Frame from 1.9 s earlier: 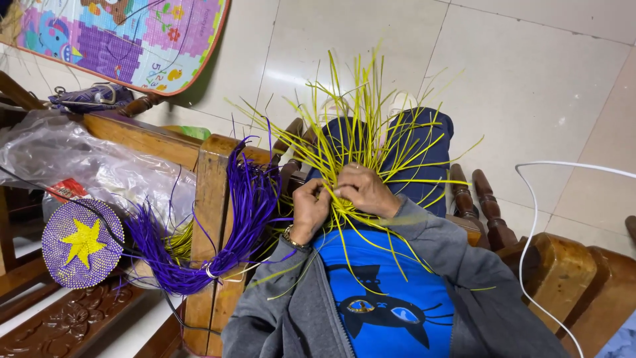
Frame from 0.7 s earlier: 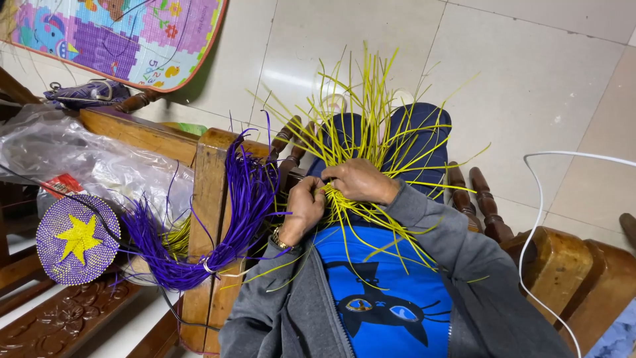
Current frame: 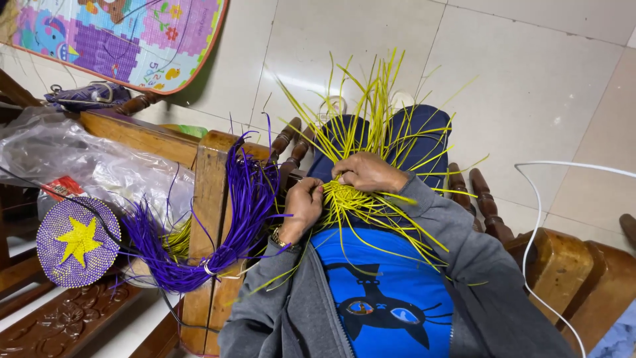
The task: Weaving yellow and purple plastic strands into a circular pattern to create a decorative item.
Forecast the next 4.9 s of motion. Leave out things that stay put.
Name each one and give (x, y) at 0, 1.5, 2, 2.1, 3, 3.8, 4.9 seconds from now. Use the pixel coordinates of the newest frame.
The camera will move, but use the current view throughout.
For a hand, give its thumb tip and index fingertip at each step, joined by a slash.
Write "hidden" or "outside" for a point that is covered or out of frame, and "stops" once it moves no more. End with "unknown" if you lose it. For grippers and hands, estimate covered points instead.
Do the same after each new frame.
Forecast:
left hand: (318, 187)/(322, 186) (335, 195)/(334, 193) (322, 190)/(324, 189) (323, 188)/(324, 186) (328, 181)/(322, 184) (324, 182)/(331, 186) (333, 181)/(332, 182)
right hand: (339, 172)/(328, 171) (331, 172)/(327, 173) (334, 189)/(332, 181) (337, 185)/(330, 178) (340, 183)/(335, 179) (330, 187)/(324, 180) (346, 153)/(338, 156)

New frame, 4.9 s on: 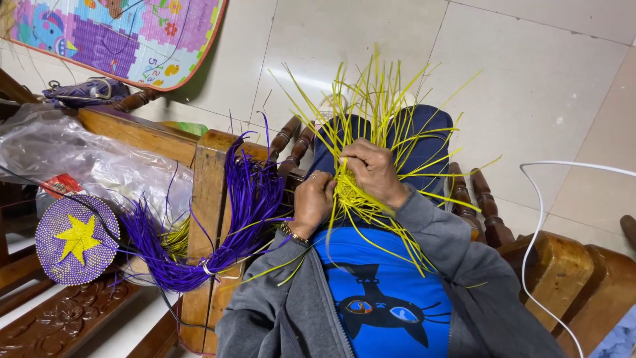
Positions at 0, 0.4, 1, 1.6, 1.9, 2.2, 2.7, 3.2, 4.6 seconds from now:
left hand: (333, 181)/(331, 182) (329, 178)/(334, 176) (334, 177)/(333, 176) (337, 176)/(336, 171) (325, 173)/(320, 173) (328, 174)/(327, 173) (333, 187)/(327, 180) stops
right hand: (346, 154)/(338, 157) (336, 177)/(336, 173) (342, 175)/(339, 173) (344, 177)/(335, 168) (341, 179)/(337, 170) (336, 183)/(338, 170) (338, 185)/(338, 170) (339, 185)/(339, 177) (415, 154)/(418, 140)

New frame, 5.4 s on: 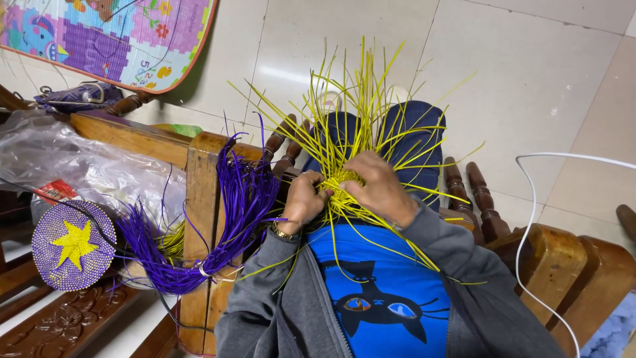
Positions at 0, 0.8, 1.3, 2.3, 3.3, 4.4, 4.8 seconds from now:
left hand: (329, 191)/(325, 183) (330, 179)/(327, 175) (333, 179)/(319, 170) (323, 180)/(324, 180) (324, 180)/(328, 184) stops
right hand: (340, 183)/(343, 169) (336, 180)/(329, 170) (287, 219)/(285, 227) (333, 181)/(325, 172) (345, 188)/(339, 191) (343, 169)/(342, 173) (329, 183)/(325, 183)

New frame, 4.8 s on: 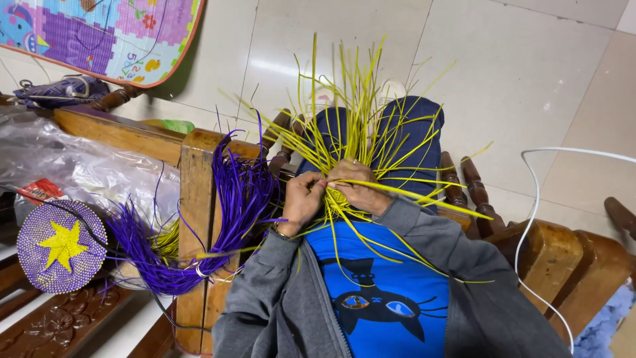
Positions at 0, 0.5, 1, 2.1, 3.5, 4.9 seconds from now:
right hand: (327, 182)/(323, 181) (331, 169)/(320, 169) (336, 178)/(333, 176) (327, 179)/(318, 178) (335, 184)/(324, 185) (336, 182)/(331, 181)

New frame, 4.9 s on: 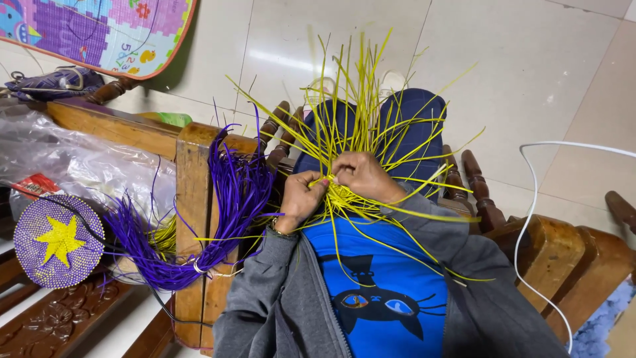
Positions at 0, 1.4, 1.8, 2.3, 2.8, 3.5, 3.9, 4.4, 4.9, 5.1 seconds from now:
left hand: (323, 183)/(327, 181) (331, 191)/(333, 190) (333, 190)/(334, 190) (333, 187)/(331, 183) (322, 177)/(327, 177) (322, 173)/(321, 184) (330, 179)/(310, 173) (331, 183)/(318, 179) stops
right hand: (336, 175)/(330, 174) (330, 172)/(331, 176) (322, 171)/(326, 177) (328, 169)/(332, 165) (329, 168)/(326, 166) (333, 205)/(344, 204) (332, 205)/(344, 205) (354, 220)/(361, 215) (345, 219)/(353, 217) (352, 191)/(351, 191)

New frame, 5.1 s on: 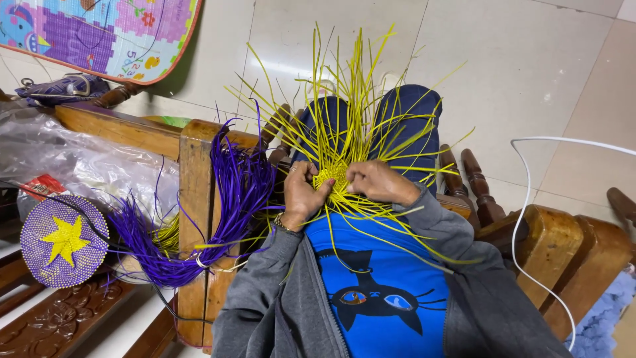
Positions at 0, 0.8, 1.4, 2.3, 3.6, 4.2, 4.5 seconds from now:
yellow woven disc with long loose strands: (335, 178) (334, 175) (336, 174) (332, 166) (334, 167) (333, 166) (338, 164)
left hand: (333, 179)/(314, 173) (330, 180)/(312, 175) (330, 177)/(312, 173) (323, 172)/(308, 173) (323, 174)/(316, 158) (325, 173)/(319, 158) (326, 174)/(324, 154)
right hand: (350, 185)/(349, 186) (340, 178)/(342, 179) (365, 161)/(370, 149) (345, 151)/(347, 149) (321, 141)/(312, 138) (335, 144)/(329, 144) (335, 143)/(334, 145)

